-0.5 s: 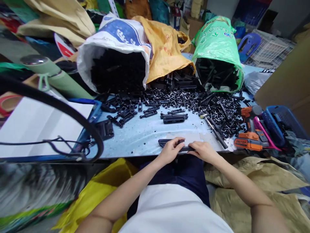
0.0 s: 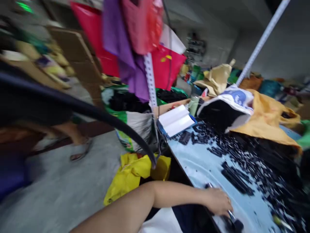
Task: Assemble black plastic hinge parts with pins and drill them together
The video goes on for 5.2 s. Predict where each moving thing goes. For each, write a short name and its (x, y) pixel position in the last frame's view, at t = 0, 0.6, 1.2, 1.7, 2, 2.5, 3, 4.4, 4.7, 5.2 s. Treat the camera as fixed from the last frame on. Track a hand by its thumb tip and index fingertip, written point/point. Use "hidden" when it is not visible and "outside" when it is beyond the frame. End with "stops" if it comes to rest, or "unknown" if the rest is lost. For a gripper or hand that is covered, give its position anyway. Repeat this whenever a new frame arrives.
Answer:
black plastic hinge body: (218, 197) (214, 194) (208, 194) (207, 193) (211, 194) (221, 203) (221, 203) (219, 204) stops
long black plastic hinge arm: outside outside (228, 231) (233, 224) (235, 229) outside outside (241, 232) outside outside
left hand: (228, 217)/(227, 213) (224, 209)/(224, 206) (220, 229)/(224, 209) (220, 218)/(222, 205) (225, 227)/(227, 210) (238, 168)/(239, 170) (218, 180)/(216, 178) (209, 192)/(212, 191) (208, 191)/(212, 191) unknown

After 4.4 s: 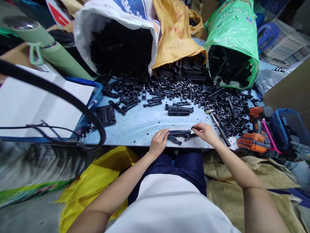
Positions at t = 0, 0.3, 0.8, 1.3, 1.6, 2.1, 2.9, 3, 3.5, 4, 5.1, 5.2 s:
black plastic hinge body: (179, 133) (179, 133) (179, 133) (178, 134) (177, 134) (177, 134) (188, 174) (192, 146) (179, 112) (174, 113) stops
long black plastic hinge arm: (195, 135) (196, 134) (206, 140) (206, 140) (206, 140) (201, 136) (201, 173) (202, 146) hidden hidden hidden hidden
black plastic hinge body: hidden hidden hidden hidden hidden hidden hidden hidden hidden (204, 76) (189, 133) (189, 134)
short black plastic link: hidden hidden hidden hidden hidden hidden hidden hidden (155, 104) (152, 99) (178, 130) (178, 131)
right hand: (193, 130)/(191, 129) (191, 132)/(188, 132) (171, 174)/(162, 165) unknown

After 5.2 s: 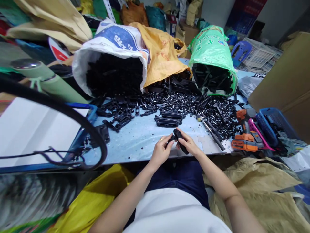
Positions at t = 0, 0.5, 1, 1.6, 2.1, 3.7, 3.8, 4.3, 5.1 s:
black plastic hinge body: (181, 141) (182, 143) (180, 144) (180, 135) (179, 135) (181, 140) (182, 141) (180, 141) (173, 141)
short black plastic link: (170, 140) (168, 142) (166, 137) (169, 139) (170, 136) (171, 142) (172, 142) (171, 136) (167, 149)
left hand: (173, 141)/(174, 134) (172, 142)/(175, 136) (168, 135)/(172, 129) (173, 137)/(176, 130) (173, 134)/(177, 126) (174, 140)/(179, 131) (175, 140)/(182, 132) (176, 135)/(181, 130) (170, 142)/(171, 133)
right hand: (177, 138)/(175, 127) (179, 139)/(174, 129) (178, 138)/(173, 129) (176, 138)/(173, 125) (176, 139)/(176, 123) (178, 145)/(179, 128) (179, 147)/(181, 129) (176, 142)/(182, 128) (212, 111)/(218, 105)

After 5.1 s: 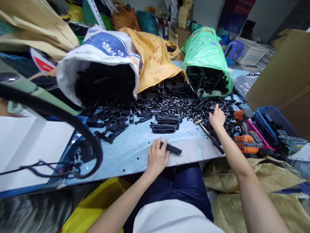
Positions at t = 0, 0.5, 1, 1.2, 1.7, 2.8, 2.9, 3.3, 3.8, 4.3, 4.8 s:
black plastic hinge body: (170, 148) (166, 149) (163, 151) (163, 152) (161, 152) (171, 147) (171, 147) (171, 147) (170, 147) (170, 147) (173, 148)
left hand: (167, 150)/(168, 140) (170, 151)/(172, 145) (179, 162)/(174, 149) (178, 162)/(174, 149) (176, 159)/(172, 149) (175, 110)/(177, 110) (173, 110)/(176, 109) (179, 108)/(181, 109) (155, 142)/(157, 142) (156, 147)/(160, 143) (179, 149)/(173, 149)
right hand: (209, 114)/(214, 107) (188, 152)/(190, 148) (182, 159)/(185, 155) (182, 158)/(185, 155) (181, 155)/(183, 153) (189, 124)/(188, 123) (187, 120)/(186, 120) (191, 127)/(189, 125) (184, 145)/(183, 148) (181, 148)/(178, 146) (188, 154)/(195, 150)

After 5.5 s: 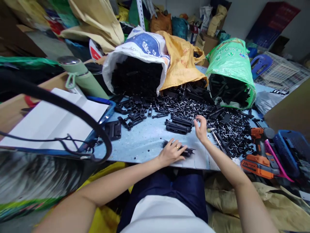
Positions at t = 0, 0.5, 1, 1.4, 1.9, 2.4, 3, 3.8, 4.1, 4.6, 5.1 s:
black plastic hinge body: (178, 149) (179, 138) stops
black plastic hinge body: hidden (184, 85) (192, 132) (183, 157) (184, 150) (188, 148) (182, 149) (180, 154) (177, 152) (175, 152) (172, 154)
short black plastic link: hidden hidden (160, 118) (156, 122) (174, 146) (177, 148) (176, 149) hidden hidden hidden hidden
left hand: (185, 158)/(187, 146) (173, 123)/(173, 119) (160, 118)/(162, 118) (159, 125)/(159, 122) (177, 146)/(179, 138) (179, 149)/(183, 143) (176, 147)/(180, 141) (177, 154)/(185, 152) (175, 151)/(182, 147) (183, 156)/(185, 151) (185, 163)/(183, 153)
right hand: (193, 121)/(192, 118) (181, 87)/(184, 89) (187, 134)/(186, 131) (181, 163)/(180, 152) (182, 142)/(178, 135) (184, 152)/(180, 140) (180, 150)/(179, 138) (215, 113)/(228, 106) (224, 119)/(229, 115) (198, 161)/(200, 157) (190, 161)/(191, 158)

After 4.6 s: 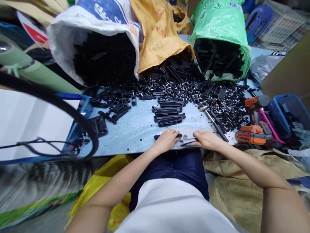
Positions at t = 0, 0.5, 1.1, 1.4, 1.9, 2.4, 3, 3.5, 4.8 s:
black plastic hinge body: (168, 137) (165, 138) (176, 139) (176, 139) (176, 139) (176, 139) (176, 138) (175, 138) (172, 135)
long black plastic hinge arm: (192, 140) (186, 141) (192, 144) (193, 145) (196, 143) (196, 143) (196, 143) (196, 143) (185, 136)
left hand: (177, 138)/(179, 133) (181, 144)/(178, 136) (191, 129)/(190, 121) (186, 96)/(189, 93) (185, 94)/(186, 94) (161, 131)/(163, 130) (162, 134)/(165, 134) (161, 134)/(164, 133) (182, 142)/(181, 133)
right hand: (193, 141)/(195, 136) (185, 142)/(186, 139) (191, 146)/(193, 143) (192, 147)/(193, 143) (204, 117)/(204, 116) (211, 102)/(209, 98) (195, 127)/(194, 125) (190, 136)/(187, 136) (184, 133)/(183, 134)

